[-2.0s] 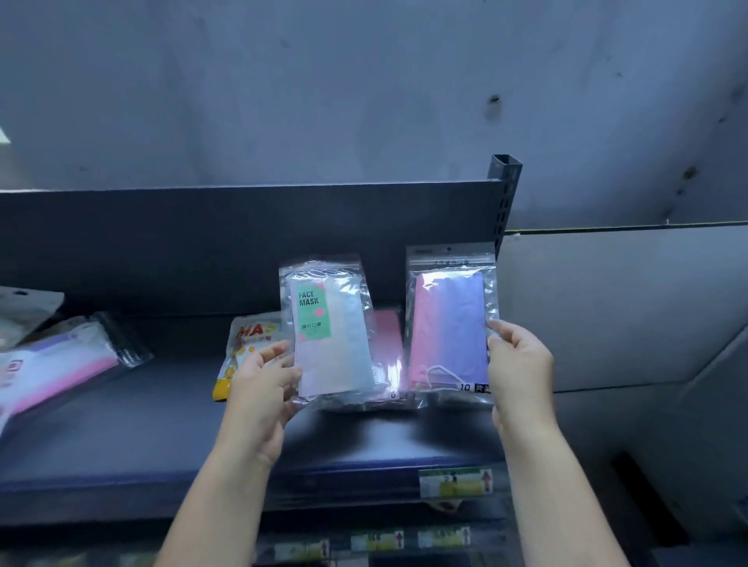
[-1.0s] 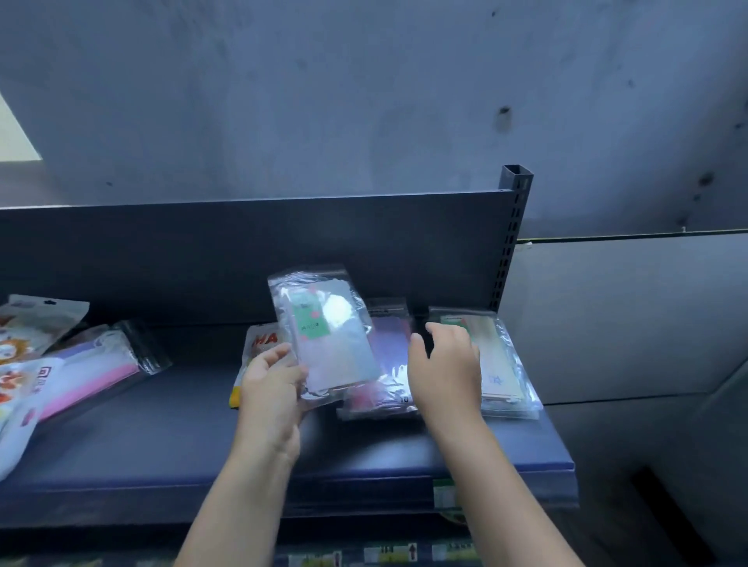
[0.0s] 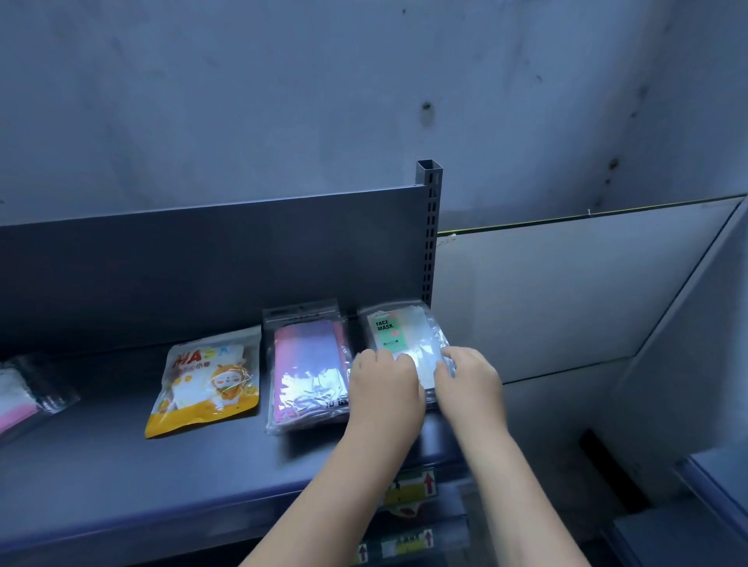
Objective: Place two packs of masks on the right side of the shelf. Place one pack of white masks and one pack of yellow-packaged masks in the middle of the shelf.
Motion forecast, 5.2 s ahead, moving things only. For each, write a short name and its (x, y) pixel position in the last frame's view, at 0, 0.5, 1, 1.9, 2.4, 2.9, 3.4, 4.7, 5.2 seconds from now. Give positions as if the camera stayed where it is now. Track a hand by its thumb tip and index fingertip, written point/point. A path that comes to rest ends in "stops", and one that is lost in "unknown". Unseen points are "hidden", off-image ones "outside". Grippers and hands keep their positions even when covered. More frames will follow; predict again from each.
yellow cartoon mask pack: outside outside outside outside outside outside outside (74, 390) (171, 381)
left hand: (405, 409)/(401, 401) (336, 364)/(312, 367) (91, 422)/(85, 396) outside outside outside outside outside outside
right hand: (449, 366)/(443, 355) (380, 357)/(397, 329) (116, 412)/(163, 365) outside outside outside outside (22, 393)/(15, 384) (150, 378)/(134, 373)

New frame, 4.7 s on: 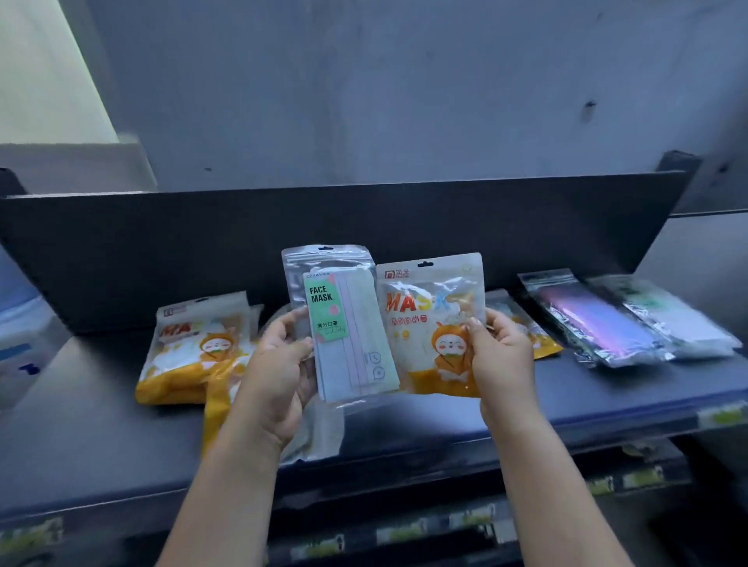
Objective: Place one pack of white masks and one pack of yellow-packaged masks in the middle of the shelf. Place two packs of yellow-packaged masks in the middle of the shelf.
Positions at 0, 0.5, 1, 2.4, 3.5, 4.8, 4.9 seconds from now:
white mask pack with green label: (341, 325) (409, 332) (437, 311) (642, 277) (466, 283) stops
yellow cartoon mask pack: (435, 327) (488, 324) (512, 311) (502, 322) stops
left hand: (309, 336)/(316, 312) (379, 332)/(380, 314) (404, 316)/(410, 298) (601, 290)/(561, 266) (677, 277)/(651, 293) (377, 299)/(343, 285) (361, 306)/(329, 290)
right hand: (477, 317)/(464, 311) (526, 317)/(513, 312) (552, 290)/(541, 292) (645, 282)/(639, 268) (682, 276)/(672, 260) (402, 298)/(406, 279) (389, 304)/(391, 285)

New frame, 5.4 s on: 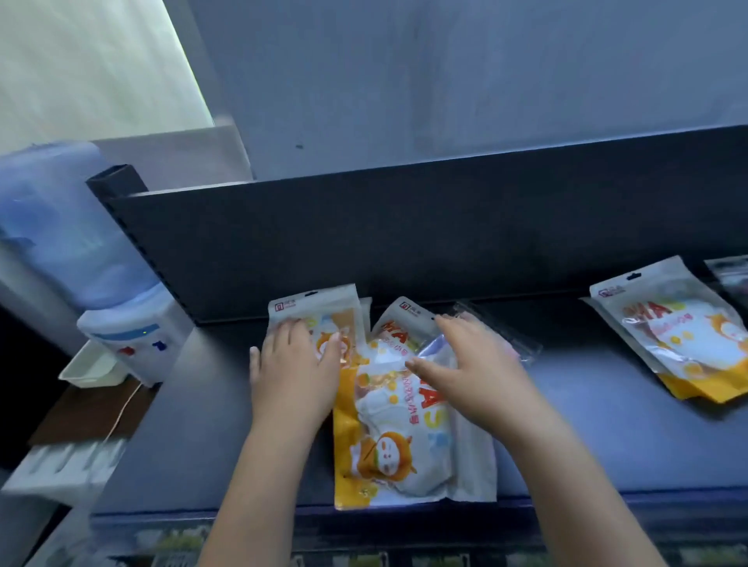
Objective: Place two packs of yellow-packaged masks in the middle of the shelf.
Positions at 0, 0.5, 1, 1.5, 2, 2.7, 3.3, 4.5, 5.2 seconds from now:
yellow cartoon mask pack: (318, 333) (311, 333) (295, 342) (274, 337) (279, 336) (258, 338) (281, 330) (582, 332) (705, 307)
yellow cartoon mask pack: (409, 427) (393, 414) (376, 420) (312, 386) (327, 392) (317, 344) (374, 318) (735, 322) outside
left hand: (333, 333)/(306, 331) (329, 359)/(298, 333) (308, 371)/(269, 327) (279, 363)/(239, 316) (272, 356)/(240, 320) (251, 356)/(217, 324) (254, 336)/(257, 326) (555, 334)/(552, 326) (679, 300)/(664, 293)
right hand: (411, 355)/(432, 323) (454, 395)/(499, 388) (429, 397)/(486, 398) (356, 294)/(347, 271) (372, 380)/(397, 372) (360, 360)/(355, 332) (420, 320)/(421, 307) outside outside

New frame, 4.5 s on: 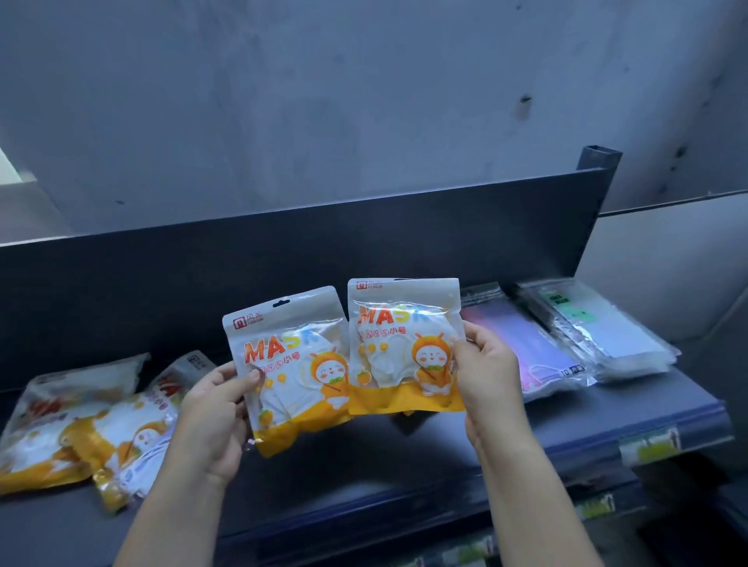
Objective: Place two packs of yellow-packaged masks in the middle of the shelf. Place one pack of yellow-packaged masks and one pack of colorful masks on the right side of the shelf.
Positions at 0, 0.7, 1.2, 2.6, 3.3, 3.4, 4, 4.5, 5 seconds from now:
yellow cartoon mask pack: (292, 368) (404, 334) (417, 356) hidden hidden hidden hidden hidden hidden
yellow cartoon mask pack: (404, 346) (497, 296) (479, 300) (392, 345) (390, 342) (389, 343) (409, 337) stops
left hand: (259, 374)/(261, 367) (374, 332)/(369, 327) (386, 339)/(368, 337) (367, 325)/(362, 331) (366, 309)/(350, 319) (361, 311)/(334, 312) (302, 347)/(271, 323) (202, 378)/(177, 363) (117, 423)/(97, 404)
right hand: (450, 340)/(441, 326) (549, 288)/(539, 278) (533, 289)/(520, 277) (433, 340)/(426, 317) (425, 318)/(440, 292) (422, 322)/(437, 292) (323, 338)/(334, 303) (241, 381)/(273, 355) (157, 443)/(216, 420)

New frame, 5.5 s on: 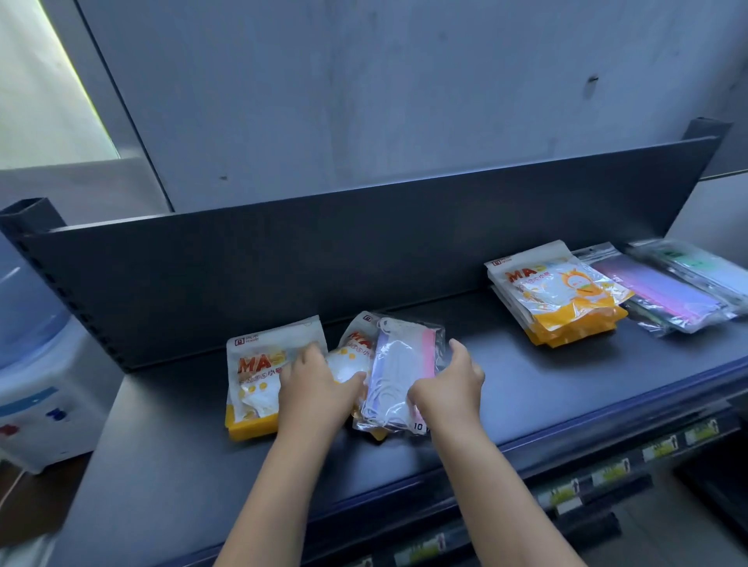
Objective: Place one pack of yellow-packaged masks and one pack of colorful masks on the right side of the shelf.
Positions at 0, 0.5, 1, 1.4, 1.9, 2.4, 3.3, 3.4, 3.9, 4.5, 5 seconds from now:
yellow cartoon mask pack: (353, 365) (350, 362) (328, 364) (328, 367) (326, 356) (336, 343) (534, 269) (545, 270) (561, 271) (551, 275) (546, 277)
pink, white and purple mask pack: (401, 374) (391, 357) (355, 342) (349, 341) (406, 323) (409, 324) (652, 237) (661, 236) (678, 224) (645, 234) (652, 281)
left hand: (359, 374)/(323, 351) (355, 361)/(324, 327) (325, 363)/(312, 350) (318, 367)/(312, 351) (294, 366)/(290, 355) (307, 359)/(306, 350) (543, 288)/(534, 282) (556, 282)/(547, 278) (566, 276)/(564, 282) (557, 276)/(539, 279) (550, 272)/(528, 280)
right hand: (422, 393)/(446, 344) (360, 358)/(416, 336) (310, 389)/(363, 325) (339, 387)/(348, 347) (429, 353)/(411, 339) (432, 356)/(415, 335) (702, 269)/(699, 245) (719, 265)/(715, 240) (742, 245)/(730, 217) (717, 279)/(705, 248) (657, 298)/(661, 300)

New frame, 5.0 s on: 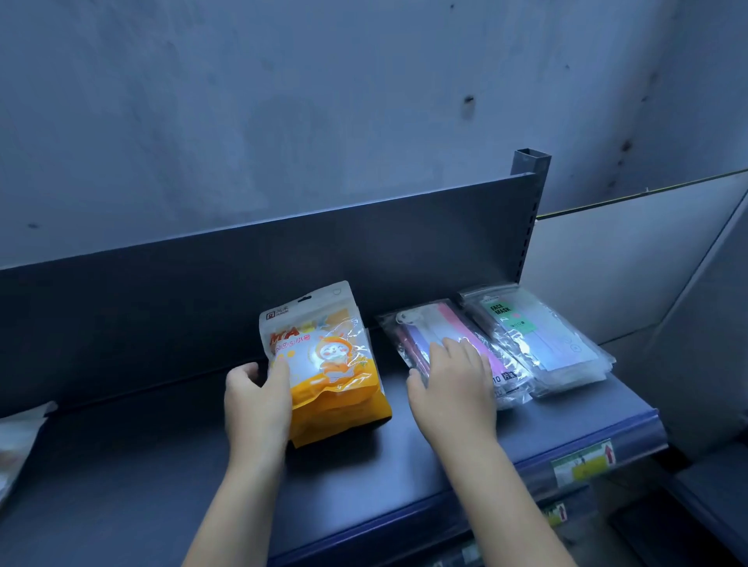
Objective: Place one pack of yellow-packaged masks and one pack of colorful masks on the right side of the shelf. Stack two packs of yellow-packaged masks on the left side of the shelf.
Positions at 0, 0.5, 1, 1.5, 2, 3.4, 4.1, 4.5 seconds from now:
yellow cartoon mask pack: (16, 447) (16, 447) (16, 447) (16, 447) (4, 490) outside (45, 417) (249, 354)
yellow cartoon mask pack: hidden hidden hidden outside outside outside (112, 388) (341, 307)
left hand: (279, 356)/(265, 362) (286, 353)/(244, 333) (192, 389)/(146, 367) outside outside outside outside (164, 371)/(185, 362)
right hand: (421, 382)/(431, 383) (353, 348)/(367, 310) (233, 369)/(247, 324) outside/(12, 426) outside outside (128, 383)/(124, 370) (358, 300)/(354, 287)

